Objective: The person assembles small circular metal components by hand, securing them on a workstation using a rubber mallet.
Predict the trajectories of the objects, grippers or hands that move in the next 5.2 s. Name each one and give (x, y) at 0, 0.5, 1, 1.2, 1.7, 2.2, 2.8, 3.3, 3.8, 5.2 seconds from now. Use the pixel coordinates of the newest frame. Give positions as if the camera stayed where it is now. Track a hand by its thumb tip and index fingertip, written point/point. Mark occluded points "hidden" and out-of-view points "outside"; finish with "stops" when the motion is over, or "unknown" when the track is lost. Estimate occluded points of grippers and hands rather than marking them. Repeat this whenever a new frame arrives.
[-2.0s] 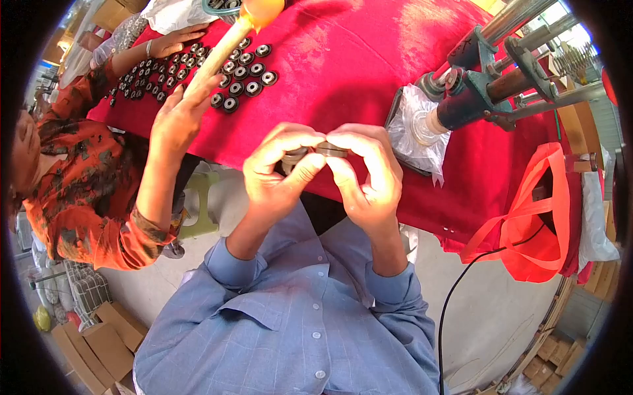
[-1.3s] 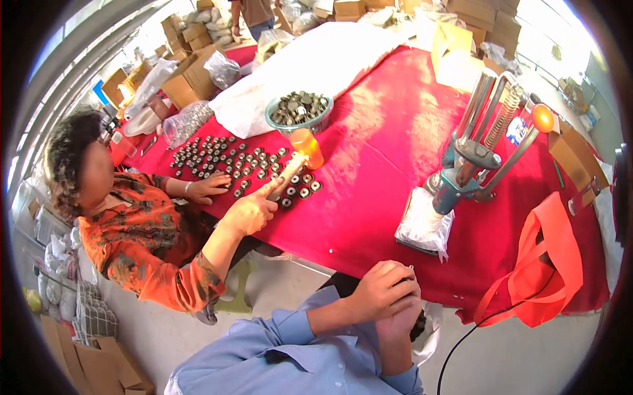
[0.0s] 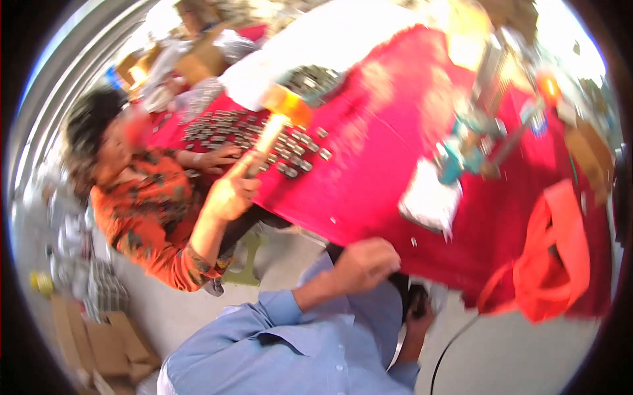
orange rubber mallet with wooden handle: (274, 126) (274, 126) (274, 126) (274, 126) (274, 126) (274, 126) (274, 126) (277, 167) (387, 94) (385, 101)
handful of stacked dark round buttons: (417, 300) (419, 323) hidden hidden hidden hidden hidden hidden hidden hidden
batch of round buttons with metal centres: (297, 153) (297, 153) (297, 153) (297, 153) (297, 153) (297, 153) (297, 153) (297, 153) (297, 153) (311, 162)
left hand: (393, 264)/(393, 260) (338, 196)/(337, 196) (345, 198)/(344, 197) (341, 203)/(340, 203) (359, 209)/(358, 208) (364, 209)/(361, 208) (303, 233)/(300, 232) (299, 240)/(298, 239) (254, 186)/(241, 177) (324, 186)/(286, 147)
right hand: (429, 298)/(427, 292) (425, 318)/(428, 310) (405, 287)/(411, 285) (398, 282)/(406, 279) (393, 266)/(395, 261) (408, 293)/(406, 291) (286, 205)/(286, 197) (264, 177)/(265, 180) (369, 99)/(376, 100) (296, 144)/(289, 140)

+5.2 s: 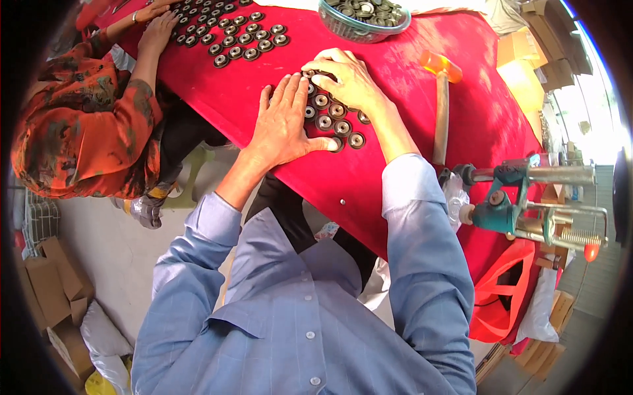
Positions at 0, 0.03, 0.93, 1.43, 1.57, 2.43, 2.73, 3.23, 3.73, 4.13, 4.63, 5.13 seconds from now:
batch of round buttons with metal centres: (332, 115) (337, 116) (373, 162) (373, 162) (373, 162) (373, 162) (373, 162) (373, 162) (373, 162) (373, 162) (373, 162) hidden
batch of round buttons with metal centres: (239, 38) (239, 38) (239, 38) (265, 54) (271, 56) (263, 64) (267, 68) (288, 82) (346, 108) (354, 97) (368, 101) hidden
left hand: (334, 148)/(302, 77) (337, 150)/(307, 79) (315, 110)/(280, 72) (269, 119)/(231, 86) (271, 126)/(236, 87) (272, 93)/(223, 45) unknown
right hand: (316, 78)/(308, 67) (321, 80)/(313, 69) (352, 69)/(347, 52) (281, 15)/(280, 6) (287, 16)/(284, 7) (242, 34)/(233, 25) (242, 43)/(233, 32) (272, 59)/(263, 45) (340, 79)/(332, 62) (382, 76)/(373, 59) (394, 87)/(396, 71) (402, 166)/(426, 142)

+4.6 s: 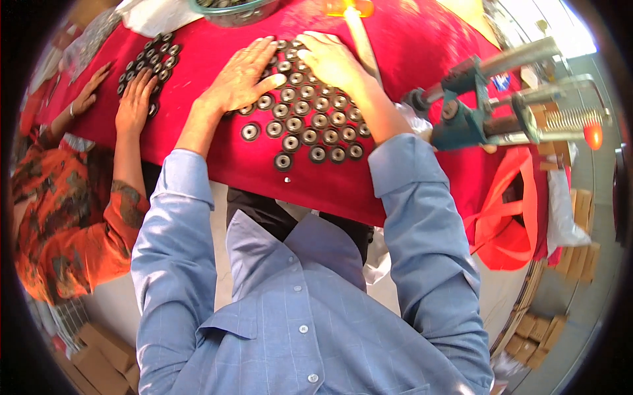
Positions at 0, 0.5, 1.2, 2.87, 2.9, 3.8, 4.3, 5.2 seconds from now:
orange rubber mallet with wooden handle: (358, 32) (358, 32) (358, 32) (358, 32) (358, 32) outside (269, 30) (278, 38)
batch of round buttons with metal centres: (153, 61) (153, 61) (153, 61) (153, 61) (153, 61) (153, 61) (153, 61) (178, 75)
left hand: (280, 79)/(274, 42) (288, 156)/(279, 86) (310, 151)/(291, 95) (267, 160)/(245, 117) (267, 160)/(245, 117) (208, 156)/(188, 128) (160, 125)/(130, 112) (179, 69)/(162, 49)
right hand: (301, 53)/(298, 37) (331, 124)/(345, 88) (311, 147)/(312, 110) (321, 134)/(325, 100) (325, 126)/(330, 91) (327, 2)/outside (264, 58)/(273, 30) (279, 64)/(284, 39)

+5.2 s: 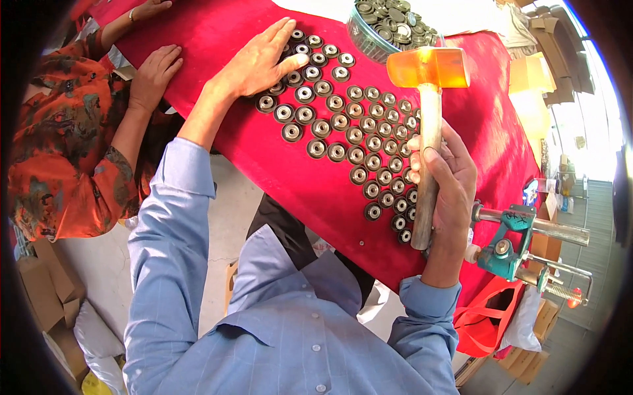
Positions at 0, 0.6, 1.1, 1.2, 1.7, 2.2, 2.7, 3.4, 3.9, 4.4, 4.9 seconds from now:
orange rubber mallet with wooden handle: (430, 114) (429, 109) (412, 79) (406, 77) (420, 52) (356, 60) (353, 33) (327, 59) (310, 72) (298, 78) (310, 93)
batch of round buttons with metal centres: (305, 65) (310, 80) (310, 73) (308, 72) (308, 69) (308, 69) (308, 69) hidden hidden hidden hidden
left hand: (303, 56)/(291, 19) (350, 54)/(350, 22) (362, 32)/(359, 5) (352, 33)/(349, 7) (289, 98)/(274, 56) (307, 112)/(292, 65) (287, 117)/(266, 68) (261, 118)/(255, 94) (259, 119)/(255, 98) (254, 118)/(246, 101) (255, 127)/(235, 108)
right hand: (429, 149)/(432, 117) (426, 141)/(429, 114) (402, 96)/(408, 76) (396, 95)/(402, 75) (415, 102)/(418, 66) (375, 104)/(372, 69) (367, 85)/(368, 49) (350, 102)/(346, 69) (344, 115)/(333, 79) (340, 134)/(326, 90) (348, 152)/(340, 105)

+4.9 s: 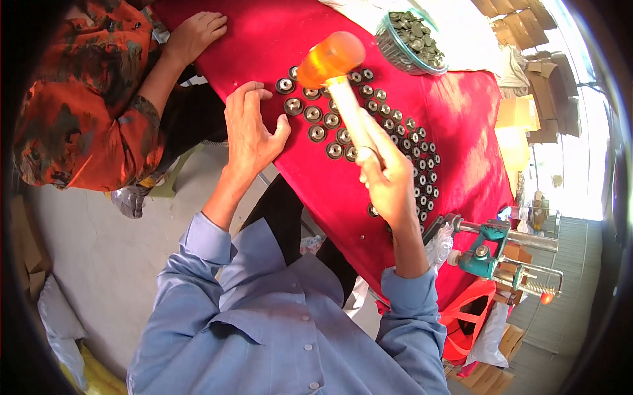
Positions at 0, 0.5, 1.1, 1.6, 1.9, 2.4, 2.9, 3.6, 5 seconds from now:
orange rubber mallet with wooden handle: (344, 97) (326, 124) (340, 108) (359, 105) (382, 101) (390, 95) (392, 99) (384, 103) (375, 99)
left hand: (280, 118)/(267, 95) (287, 127)/(267, 95) (285, 123)/(289, 98) (321, 150)/(320, 114) (316, 143)/(315, 114) (318, 97)/(322, 89) (325, 97)/(330, 90) (317, 93)/(322, 86) (320, 142)/(293, 76)
right hand: (364, 153)/(365, 113) (352, 173)/(349, 140) (357, 157)/(356, 129) (373, 154)/(374, 124) (389, 148)/(397, 118) (396, 146)/(405, 116) (396, 150)/(405, 120) (389, 158)/(397, 124) (385, 148)/(392, 118)

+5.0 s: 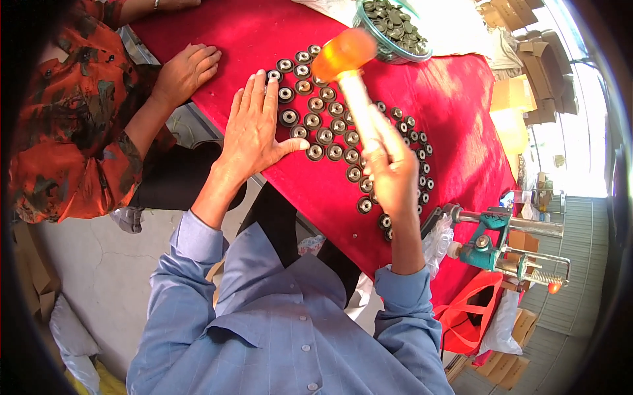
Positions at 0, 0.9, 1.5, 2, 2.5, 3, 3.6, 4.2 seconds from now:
orange rubber mallet with wooden handle: (354, 93) (334, 84) (375, 83) (393, 71) (399, 94) (373, 104) (353, 109) (362, 120)
right hand: (369, 142)/(374, 110) (355, 118)/(356, 84) (393, 131)/(395, 103) (398, 129)/(400, 99) (404, 150)/(407, 120) (389, 151)/(393, 126) (376, 163)/(376, 134) (381, 188)/(381, 155)

